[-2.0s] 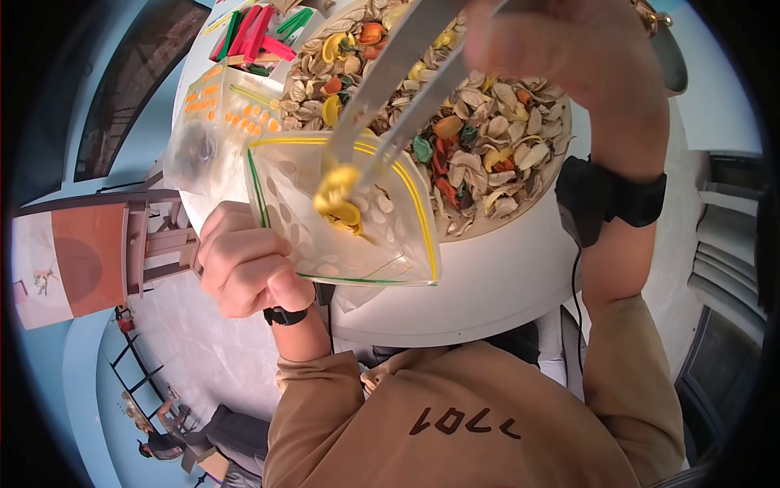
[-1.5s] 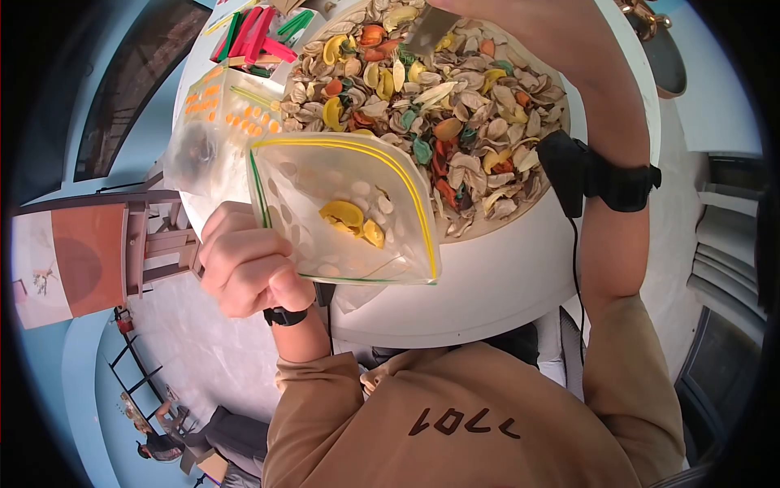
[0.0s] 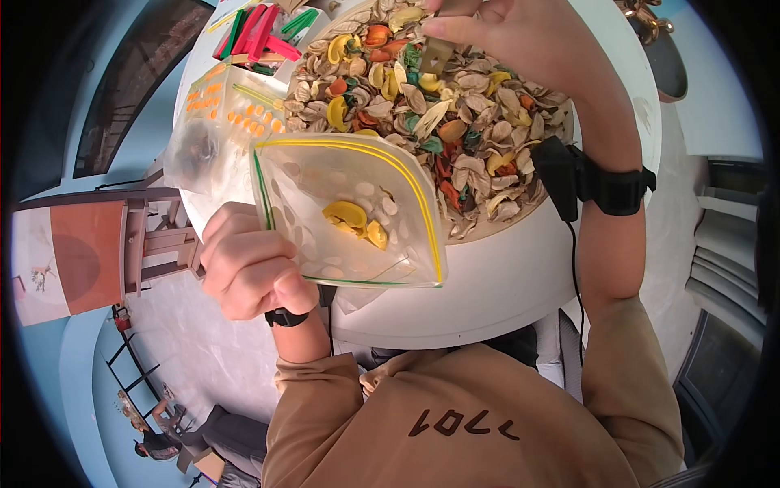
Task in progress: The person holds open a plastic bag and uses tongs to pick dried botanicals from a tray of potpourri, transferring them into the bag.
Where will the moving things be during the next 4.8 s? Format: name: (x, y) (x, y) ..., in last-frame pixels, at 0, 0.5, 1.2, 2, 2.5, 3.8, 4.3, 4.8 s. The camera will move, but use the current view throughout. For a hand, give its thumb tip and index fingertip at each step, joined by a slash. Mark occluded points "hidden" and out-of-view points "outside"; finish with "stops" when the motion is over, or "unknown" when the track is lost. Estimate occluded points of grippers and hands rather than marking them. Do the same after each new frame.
clear zip bag with yellow and green seal: (349, 213) (349, 213) (351, 209) (254, 282) (263, 241) (266, 233) (266, 234) (272, 229)
metal tongs: (447, 27) (448, 24) (416, 45) (497, 49) (397, 67) (345, 76) (375, 69) (406, 57)
yellow dried petal: (430, 83) (426, 71) (378, 238) hidden hidden hidden hidden hidden
long yellow dried petal: hidden hidden hidden (380, 161) (380, 161) hidden (403, 157) (428, 180)
left hand: (306, 264)/(292, 255) (307, 265)/(293, 256) (305, 257)/(293, 251) (196, 336)/(208, 319) (185, 293)/(215, 288) (191, 296)/(214, 288) (189, 294)/(215, 286) (196, 287)/(221, 282)
right hand: (439, 24)/(437, 4) outside outside (494, 30)/outside (388, 126)/(404, 93) (358, 146)/(364, 111) (369, 110)/(373, 80) (391, 78)/(381, 49)

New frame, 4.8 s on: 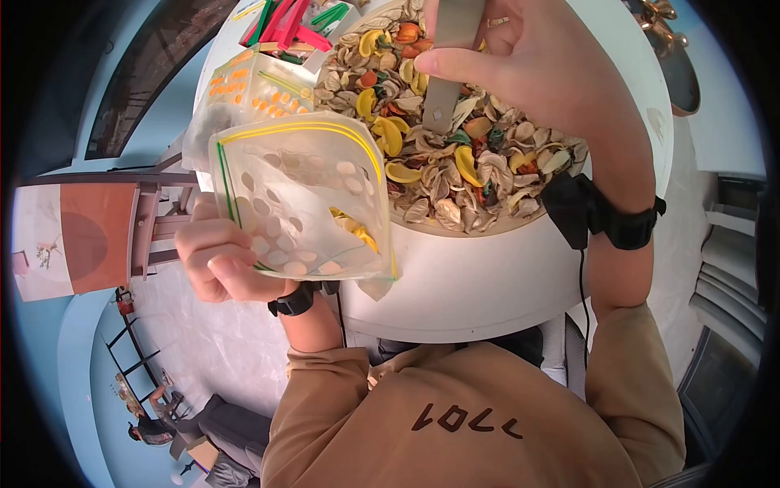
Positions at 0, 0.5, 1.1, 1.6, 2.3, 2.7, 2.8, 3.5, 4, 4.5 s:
clear zip bag with yellow and green seal: (305, 205) (310, 195) (309, 196) (306, 197) (307, 196) (308, 197) (307, 197) (329, 187) (317, 192) (300, 198)
metal tongs: (452, 51) (446, 67) (438, 41) (417, 42) (424, 51) (436, 46) (441, 43) (380, 75) (435, 38) (398, 76)
long yellow dried petal: (466, 165) (473, 179) (421, 137) (408, 143) (411, 142) (418, 131) (417, 122) (350, 194) (359, 218) (354, 221)
yellow dried petal: (389, 134) (389, 134) (389, 134) (389, 134) (389, 134) (389, 134) (387, 123) (403, 121) stops
left hand: (222, 256)/(245, 256) (224, 239)/(249, 246) (222, 242)/(247, 248) (221, 242)/(246, 249) (222, 243)/(248, 251) (222, 243)/(248, 250) (223, 241)/(248, 250) (244, 221)/(260, 238) (230, 237)/(251, 247) (215, 243)/(239, 255)
right hand: (440, 68)/(427, 43) (450, 111)/(478, 75) (425, 43)/(418, 16) (408, 47)/(413, 25) (396, 65)/(409, 40) (420, 57)/(418, 32) (433, 38)/(427, 16) outside outside (397, 130)/(397, 102)

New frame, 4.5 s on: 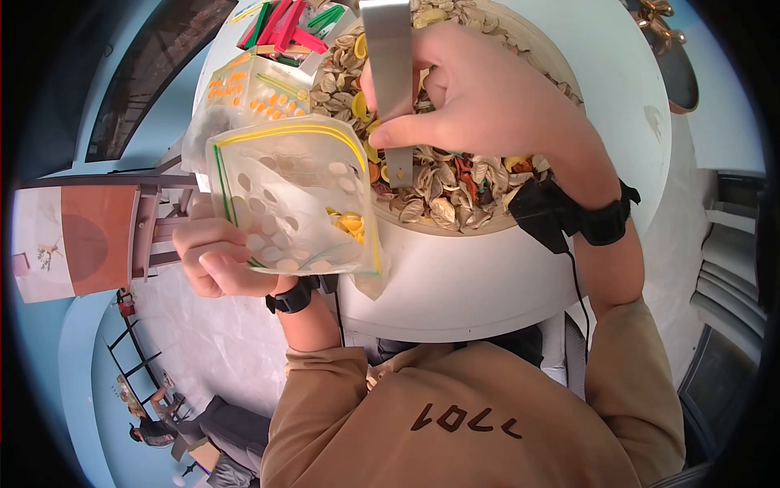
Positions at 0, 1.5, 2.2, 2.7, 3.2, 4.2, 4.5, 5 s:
clear zip bag with yellow and green seal: (296, 201) (314, 203) (302, 198) stops
metal tongs: (391, 79) (364, 85) (410, 54) (414, 55) (422, 47) (418, 37) (441, 27) (462, 23)
yellow dried petal: (390, 126) (390, 126) (390, 126) (370, 137) (352, 103) hidden hidden hidden
right hand: (391, 133)/(390, 105) (339, 96)/(348, 72) (385, 80)/(389, 54) (383, 70)/(385, 48) outside outside (433, 29)/(440, 1) (443, 24)/(448, 3)

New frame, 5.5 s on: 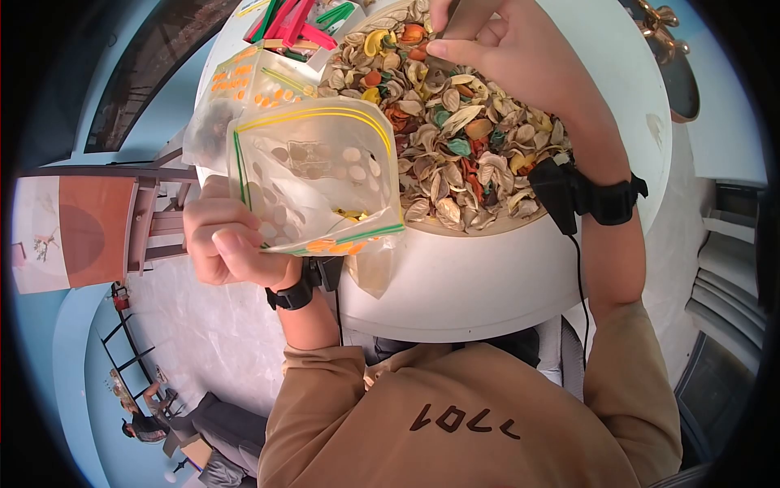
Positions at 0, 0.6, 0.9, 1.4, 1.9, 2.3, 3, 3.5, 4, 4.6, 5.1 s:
metal tongs: (461, 27) (458, 31) (463, 28) (471, 23) (463, 21) (462, 24) (390, 60) (429, 37) (430, 35) (445, 22) (400, 59)
yellow dried petal: (419, 73) (419, 72) (419, 72) (419, 71) (418, 76) (422, 81) (324, 141) (343, 210) stops
yellow dried petal: (372, 94) (372, 94) (372, 94) (372, 94) (372, 94) (372, 94) hidden hidden (370, 100) (374, 72) (313, 170)
right hand: (442, 48)/(445, 35) (440, 39)/(443, 22) (440, 44)/(443, 29) (466, 17)/outside outside (445, 31)/(457, 18) outside (417, 29)/(425, 8) (412, 78)/(416, 58) outside (424, 5)/(424, 5)

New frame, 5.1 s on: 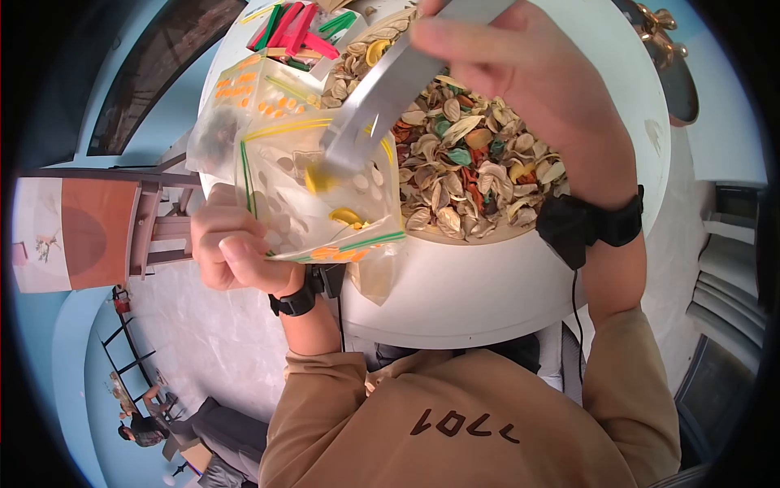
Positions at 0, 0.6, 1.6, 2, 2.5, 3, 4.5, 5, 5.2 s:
metal tongs: (402, 73) (429, 62) (434, 72) (426, 69) (429, 65) (433, 62) (465, 55) (461, 59) (468, 55)
yellow dried petal: (319, 179) (352, 218) (352, 220) (352, 218) (352, 218) (351, 220) hidden hidden hidden
right hand: (425, 21)/(425, 20) (406, 113)/(421, 99) (409, 123)/(415, 99) (409, 139)/(415, 121) (403, 133)/(412, 112) (397, 100)/(398, 81) (444, 67)/(445, 48) (444, 73)/(442, 48) (448, 72)/(446, 47)

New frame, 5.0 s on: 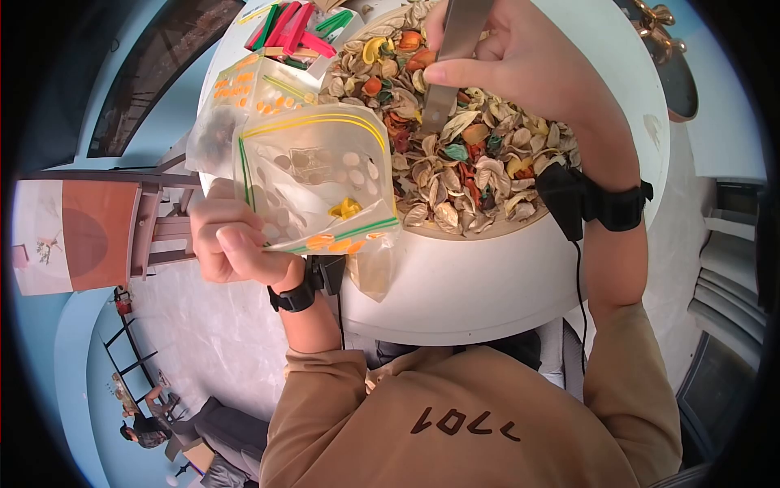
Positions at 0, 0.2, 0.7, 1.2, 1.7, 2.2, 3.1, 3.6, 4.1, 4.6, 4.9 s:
clear zip bag with yellow and green seal: (317, 189) (318, 189) (320, 188) (320, 189) (322, 188) (329, 186) (343, 181) (331, 181) stops
metal tongs: (453, 55) (460, 51) (456, 51) (461, 51) (471, 58) (476, 61) (407, 55) (507, 8) (596, 40) (619, 45) (613, 43)
cupped yellow dried petal: (434, 126) (434, 127) (437, 132) (440, 138) (443, 144) (450, 155) (368, 146) (349, 195) stops
right hand: (436, 69)/(435, 45) (440, 68)/(439, 43) (437, 67)/(438, 48) (446, 59)/(446, 40) (451, 64)/(450, 32) (460, 62)/(461, 38) outside outside outside outside unknown

